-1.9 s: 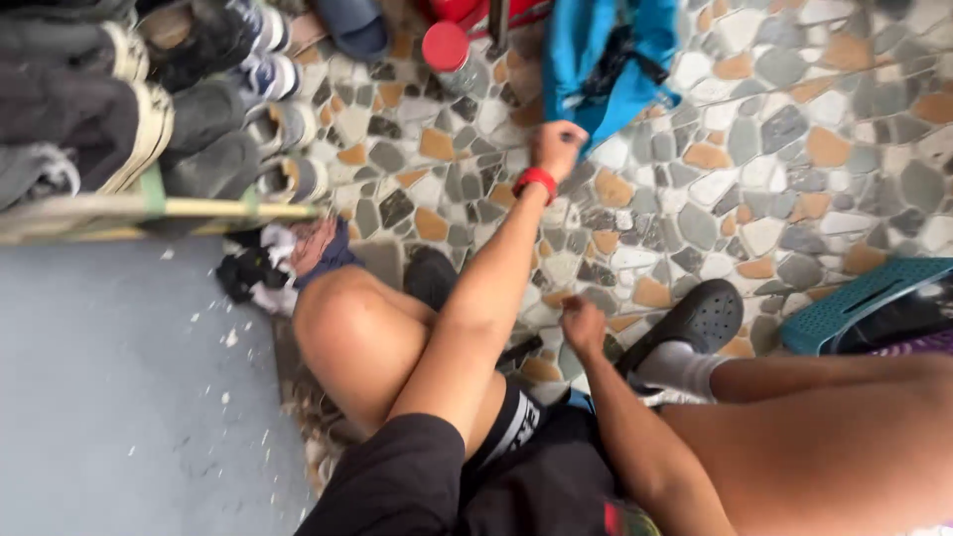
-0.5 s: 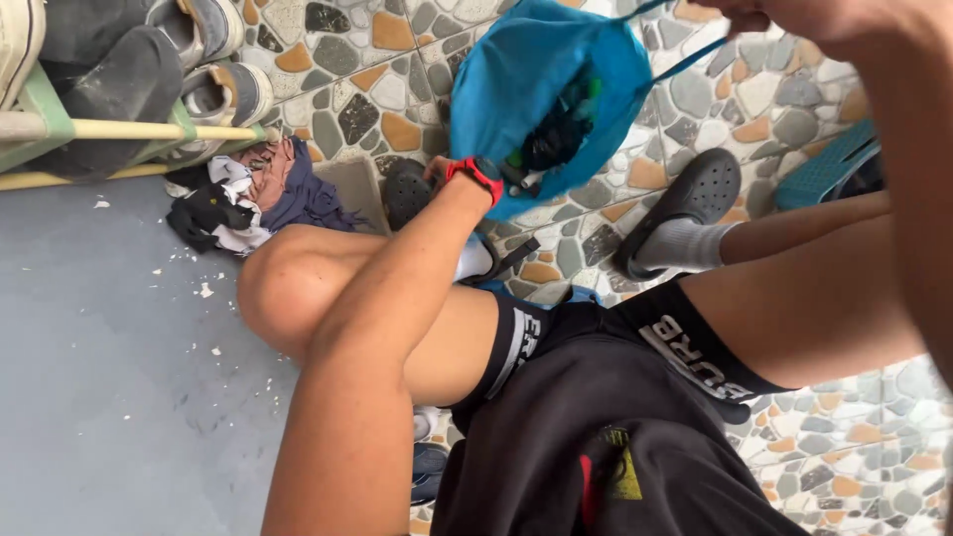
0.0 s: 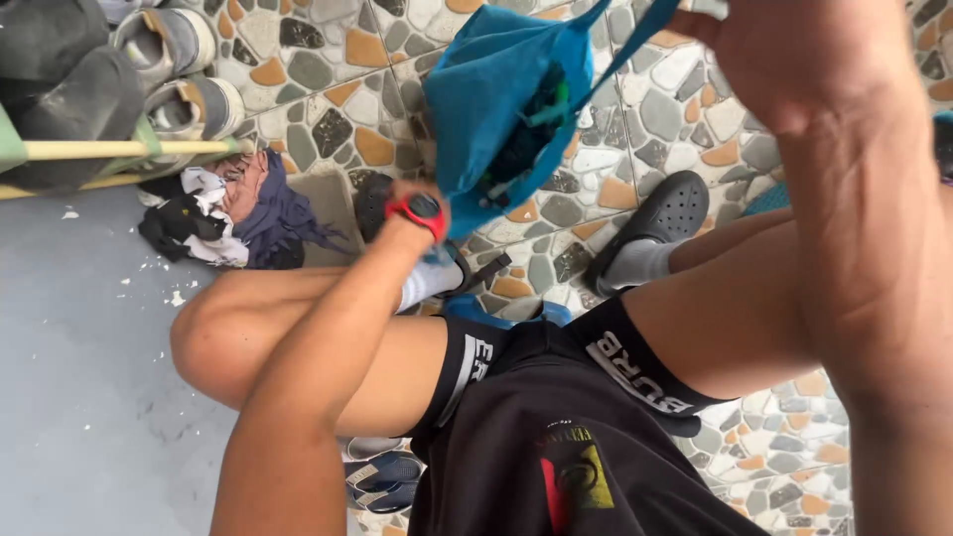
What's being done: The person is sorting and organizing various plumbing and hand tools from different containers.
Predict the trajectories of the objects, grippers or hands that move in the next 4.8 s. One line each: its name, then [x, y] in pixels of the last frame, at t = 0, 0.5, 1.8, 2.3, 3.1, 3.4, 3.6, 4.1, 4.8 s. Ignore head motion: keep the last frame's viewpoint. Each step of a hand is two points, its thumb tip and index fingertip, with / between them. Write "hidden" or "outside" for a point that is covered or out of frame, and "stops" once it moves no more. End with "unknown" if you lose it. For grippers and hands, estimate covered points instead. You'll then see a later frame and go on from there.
blue fabric bag: [506, 112] [535, 51] [527, 92] [540, 54] [544, 61] [526, 70] [498, 60] [505, 59] [487, 94]
left hand: [437, 195]/[431, 192] [395, 2]/[365, 9] outside [541, 26]/[532, 66] [527, 12]/outside [481, 2]/[474, 2] [402, 0]/outside outside [519, 19]/[533, 9]

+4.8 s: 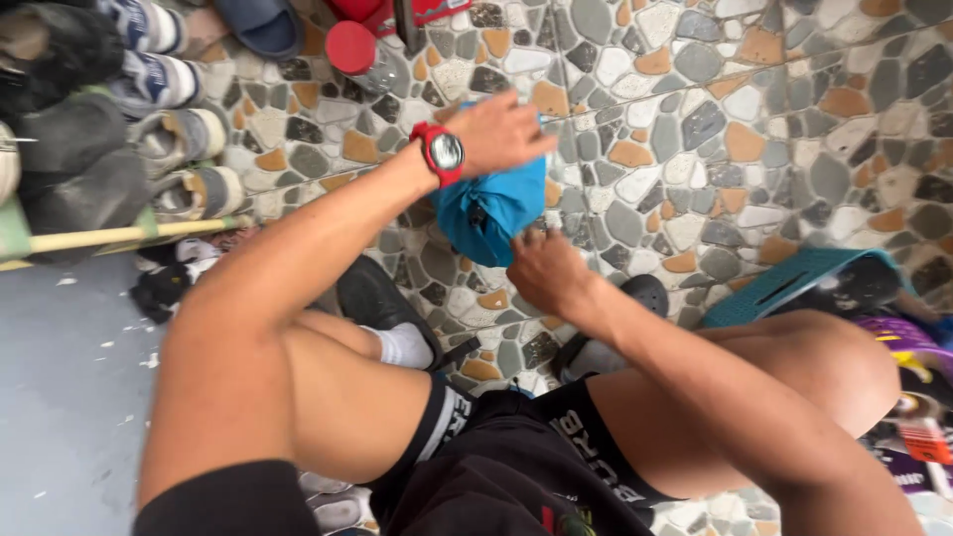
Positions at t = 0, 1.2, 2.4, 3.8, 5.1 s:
blue fabric bag: [491, 194] [525, 188] hidden [776, 254] [776, 254]
red square tool tin: [395, 12] [395, 12] [395, 12] hidden outside
left hand: [525, 138]/[538, 132] [496, 177]/[482, 172] [586, 196]/[607, 182] [482, 140]/[489, 137] [490, 24]/outside
right hand: [519, 279]/[530, 276] [556, 223]/[574, 227] unknown

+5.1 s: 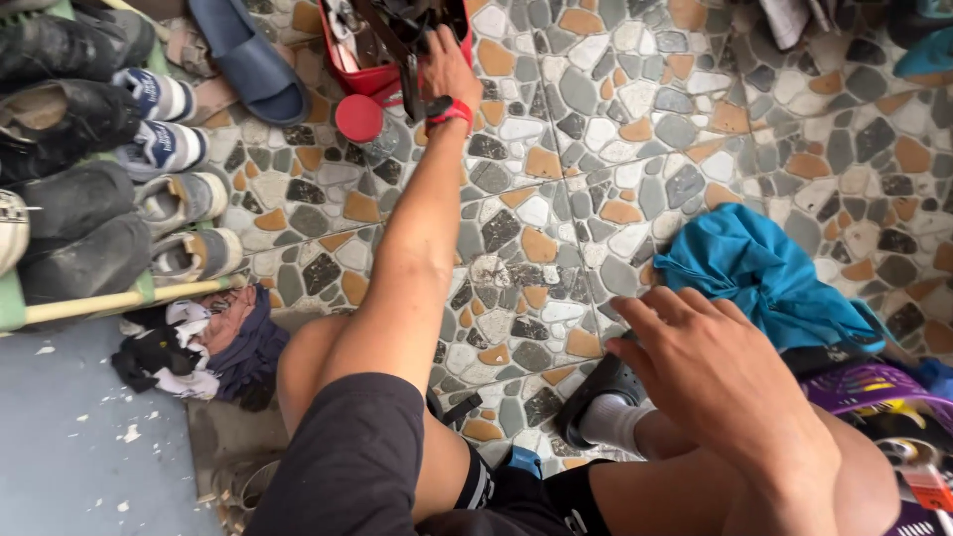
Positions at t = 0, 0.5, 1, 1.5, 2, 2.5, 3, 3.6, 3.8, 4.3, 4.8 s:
red square tool tin: [395, 42] [440, 85] [482, 217] [460, 298] [444, 285] [464, 292] [476, 284] [478, 297] [486, 294] [478, 291] [486, 293]
black strap: [483, 293] [483, 293] [483, 293] [483, 293] [483, 293] [483, 293] [483, 293] [506, 305] [547, 280] [572, 237] [573, 275]
left hand: [462, 76]/[444, 35] [457, 153]/[459, 127] [477, 306]/[477, 288] [466, 403]/[461, 369] [412, 422]/[413, 390] [415, 304]/[406, 286] [418, 321]/[411, 303] [428, 321]/[432, 306] [428, 324]/[428, 308] [424, 321]/[424, 306] [405, 287]/[413, 291]
right hand: [610, 347]/[611, 302] [609, 337]/[612, 292] [551, 345]/[556, 312] [513, 320]/[506, 283] [518, 274]/[531, 257] [534, 269]/[552, 275] [516, 306]/[539, 298] [530, 283]/[520, 274] [568, 264]/[571, 241] [551, 288]/[547, 261] [507, 294]/[509, 274]

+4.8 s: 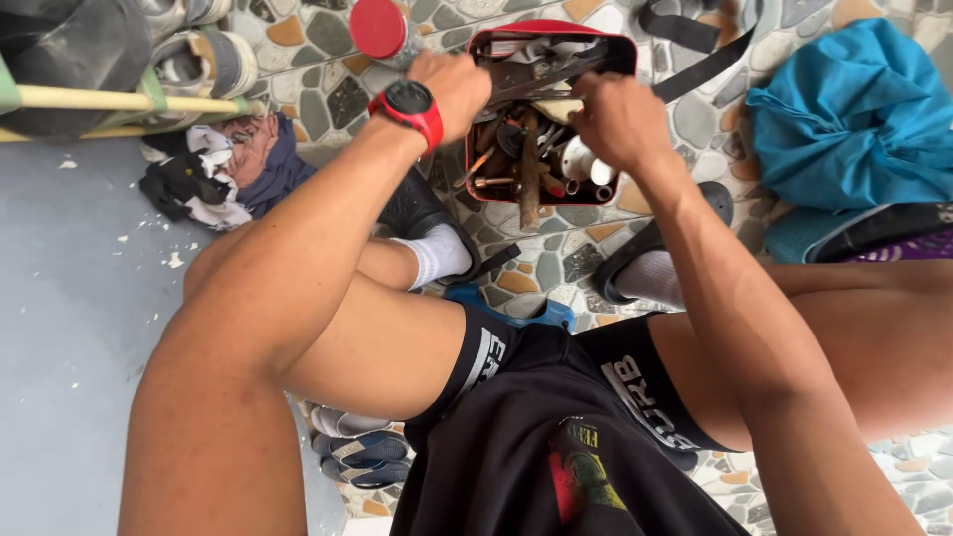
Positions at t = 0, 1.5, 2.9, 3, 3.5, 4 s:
metal try square: [539, 74] [688, 69] [681, 97] stops
wooden-handled hammer: [529, 171] [529, 171] [757, 78] [739, 75] [709, 80] [663, 88]
left hand: [454, 102]/[462, 109] [477, 180]/[485, 156] [468, 169]/[481, 160] [469, 171]/[482, 161] [467, 181]/[452, 162] [463, 152]/[452, 154]
right hand: [571, 119]/[577, 95] [689, 89]/[696, 64] [802, 48]/[796, 63] [747, 86]/[757, 75] [630, 61]/[633, 58] [527, 170]/[515, 112]

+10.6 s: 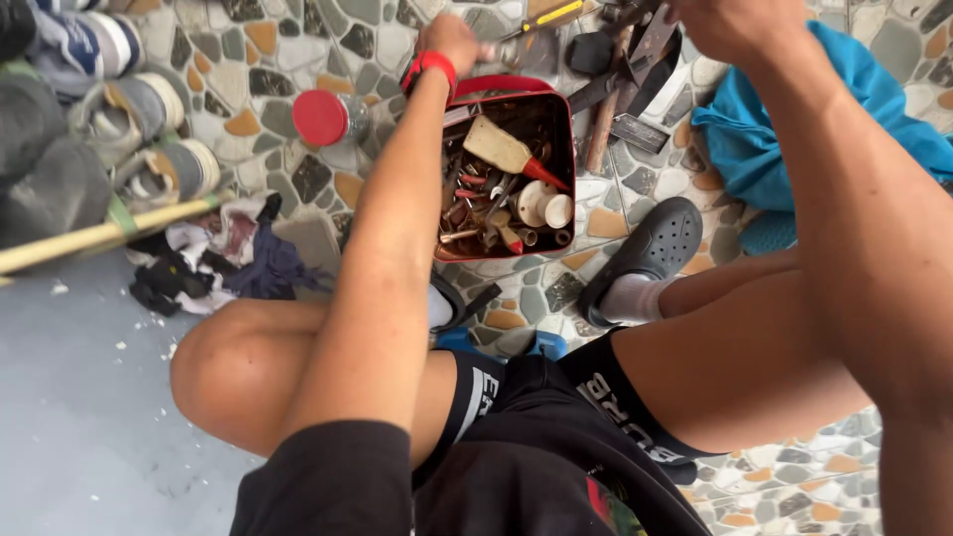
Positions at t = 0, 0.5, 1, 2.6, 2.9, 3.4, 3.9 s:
rusty putty knife: [518, 54] [532, 36] [532, 36] [532, 36] [532, 36] [532, 36] hidden
small clear plastic case: [457, 116] [457, 116] [457, 116] [457, 116] [467, 92] [508, 104] outside
left hand: [492, 45]/[477, 51] [448, 117]/[438, 96] [465, 142]/[459, 131] unknown

